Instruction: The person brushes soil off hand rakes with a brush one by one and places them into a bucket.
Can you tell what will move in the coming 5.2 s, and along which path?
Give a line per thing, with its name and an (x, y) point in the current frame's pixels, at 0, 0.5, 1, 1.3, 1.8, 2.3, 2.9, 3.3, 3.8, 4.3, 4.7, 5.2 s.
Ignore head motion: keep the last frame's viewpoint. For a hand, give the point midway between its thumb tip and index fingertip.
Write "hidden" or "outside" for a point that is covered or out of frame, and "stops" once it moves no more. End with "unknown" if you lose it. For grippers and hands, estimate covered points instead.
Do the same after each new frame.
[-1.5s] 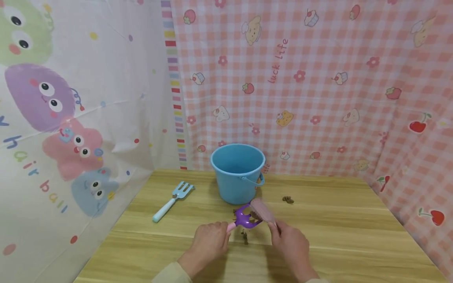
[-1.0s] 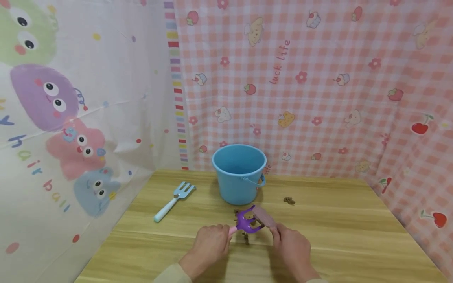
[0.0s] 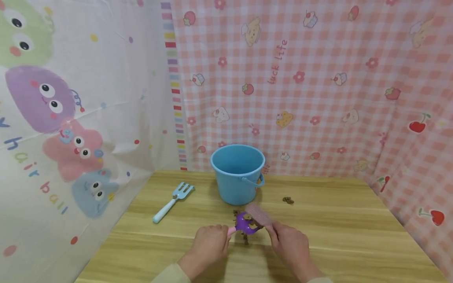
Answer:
purple hand rake with pink handle: (240, 225) (237, 225) (234, 219) (234, 221) (234, 216) (232, 217) (244, 227) (234, 222) (225, 209) (216, 180) (217, 165) (226, 157)
pink brush: (264, 220) (276, 222) (258, 227) (265, 225) (255, 225) (273, 218) (262, 220) (281, 220) (285, 219) (282, 222) (282, 225) (281, 226)
left hand: (225, 233) (222, 232) (219, 228) (218, 229) (221, 225) (219, 226) (228, 233) (219, 229) (210, 214) (204, 187) (207, 168) (218, 158)
right hand: (267, 226) (276, 225) (262, 234) (269, 230) (260, 226) (273, 222) (262, 226) (280, 224) (286, 225) (283, 227) stops

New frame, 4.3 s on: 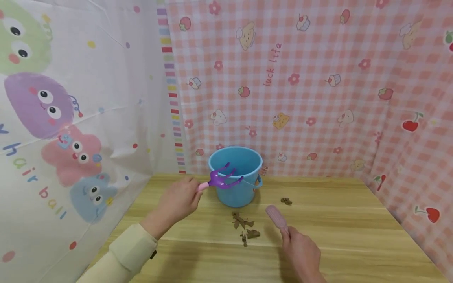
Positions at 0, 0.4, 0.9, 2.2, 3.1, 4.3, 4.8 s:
purple hand rake with pink handle: (214, 182) (215, 166) (223, 158) (232, 168) (237, 169) hidden hidden
left hand: (202, 189) (205, 170) (215, 160) (225, 165) (230, 165) (233, 168) (230, 166)

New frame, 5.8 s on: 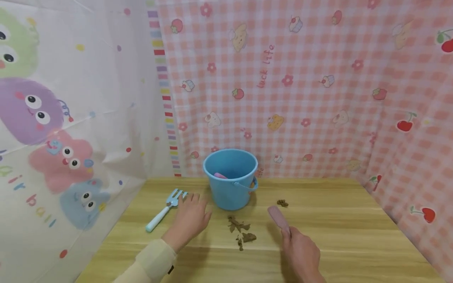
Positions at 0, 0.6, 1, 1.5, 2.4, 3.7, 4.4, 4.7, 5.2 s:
left hand: (208, 203) (179, 219) (162, 218) (156, 215) (162, 216) (158, 214) (159, 212) (159, 213) (168, 217)

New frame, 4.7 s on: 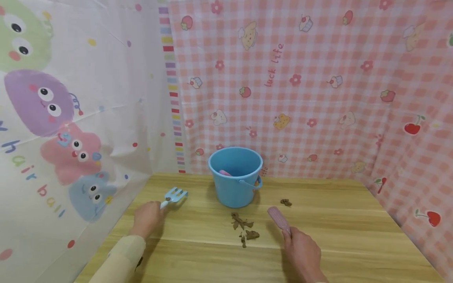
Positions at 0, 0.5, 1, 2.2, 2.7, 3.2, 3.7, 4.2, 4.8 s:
light blue hand rake: (167, 201) (177, 206) (195, 211) (231, 221) (239, 224) (241, 226) (237, 227) (235, 224) (233, 219)
pink brush: (282, 223) (283, 224) (282, 224) (276, 221) (265, 218) (264, 221) (271, 215) (272, 220) (273, 219)
left hand: (164, 208) (173, 212) (188, 218) (221, 226) (228, 229) (231, 229) (226, 231) (224, 230) (222, 226)
right hand: (282, 228) (284, 227) (284, 228) (276, 227) (265, 226) (265, 224) (269, 222) (271, 225) (273, 223)

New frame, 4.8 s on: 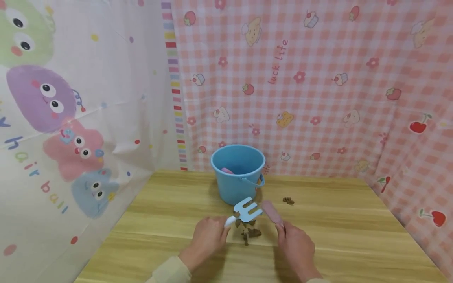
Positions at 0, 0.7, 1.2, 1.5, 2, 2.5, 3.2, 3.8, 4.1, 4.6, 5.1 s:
pink brush: (276, 218) (256, 221) (262, 218) (265, 216) (267, 219) (252, 220) (257, 220) (282, 219) stops
right hand: (275, 222) (258, 224) (263, 221) (265, 219) (267, 223) (255, 224) (259, 224) (281, 224) stops

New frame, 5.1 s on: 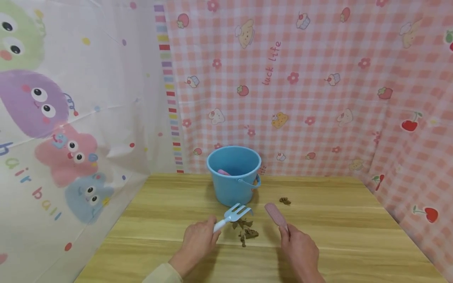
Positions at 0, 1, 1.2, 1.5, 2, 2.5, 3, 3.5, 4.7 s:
light blue hand rake: (226, 220) (223, 217) (224, 217) (227, 220) (225, 220) (226, 220) (226, 222) (228, 225) (231, 228)
pink brush: (280, 220) (278, 220) (278, 220) (278, 222) (279, 223) (278, 223) (277, 222) (269, 218) (271, 215)
right hand: (279, 225) (278, 226) (277, 227) (278, 228) (278, 228) (278, 228) (276, 228) (267, 223) (270, 220)

